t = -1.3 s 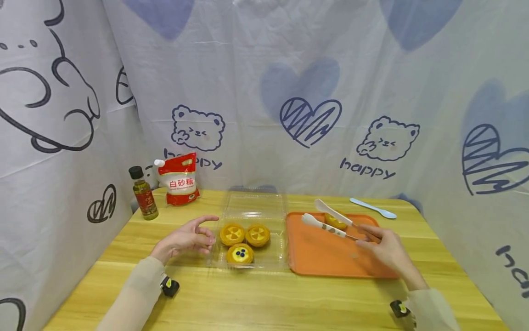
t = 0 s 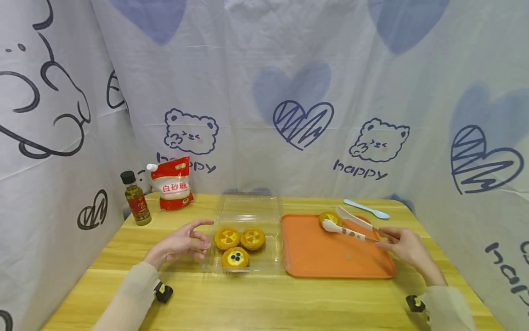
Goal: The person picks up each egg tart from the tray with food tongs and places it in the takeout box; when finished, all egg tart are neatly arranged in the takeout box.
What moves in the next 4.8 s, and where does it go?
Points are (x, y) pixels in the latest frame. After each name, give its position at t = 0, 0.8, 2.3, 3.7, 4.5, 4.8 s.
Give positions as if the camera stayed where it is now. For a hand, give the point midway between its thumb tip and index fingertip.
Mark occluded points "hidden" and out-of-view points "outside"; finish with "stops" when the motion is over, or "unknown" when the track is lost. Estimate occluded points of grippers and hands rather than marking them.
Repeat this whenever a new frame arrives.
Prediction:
white-tipped food tongs: (367, 232) (367, 233) (340, 235) (310, 242) (307, 240) (306, 240)
egg tart with yellow fruit pieces: (329, 220) (329, 220) (292, 224) (266, 253) stops
right hand: (369, 232) (367, 234) (343, 233) (314, 236) (309, 234) (308, 235)

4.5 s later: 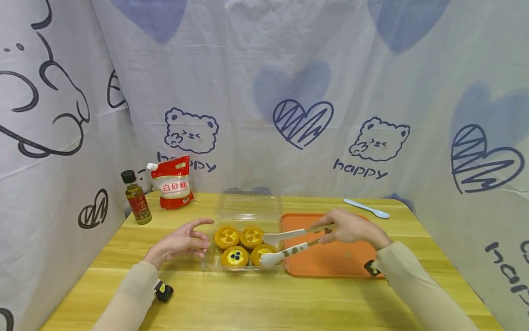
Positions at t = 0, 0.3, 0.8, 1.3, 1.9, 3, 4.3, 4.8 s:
white-tipped food tongs: (307, 239) (306, 239) (308, 239) (316, 239) (326, 236) (364, 232) (394, 238) (406, 241)
right hand: (309, 233) (308, 234) (311, 234) (318, 236) (329, 234) (365, 237) (394, 245) (403, 248)

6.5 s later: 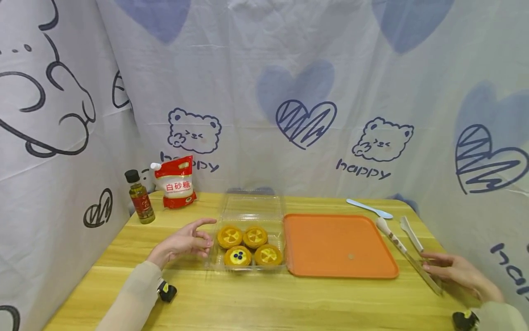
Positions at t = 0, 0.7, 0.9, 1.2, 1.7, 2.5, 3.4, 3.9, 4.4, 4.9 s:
left hand: (215, 228) (215, 228) (215, 229) (214, 229) (215, 228) (214, 217) (218, 206) (221, 208) (221, 207) (218, 200)
right hand: (413, 256) (414, 259) (414, 259) (415, 254) (403, 245) (355, 234) (299, 225) (288, 218) (283, 213) (285, 203)

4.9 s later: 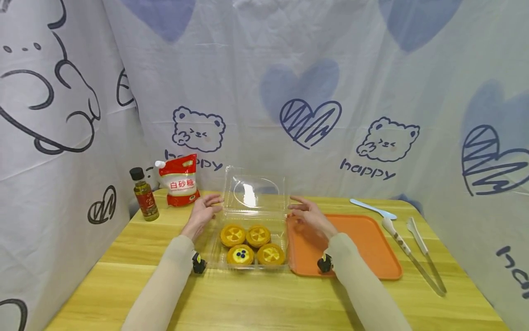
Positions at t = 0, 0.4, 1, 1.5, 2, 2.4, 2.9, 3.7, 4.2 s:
left hand: (222, 199) (221, 196) (218, 195) (218, 204) (218, 214) (217, 221) (214, 231) (215, 234) unknown
right hand: (288, 203) (289, 201) (289, 200) (288, 207) (287, 219) (287, 229) (286, 234) (286, 236) unknown

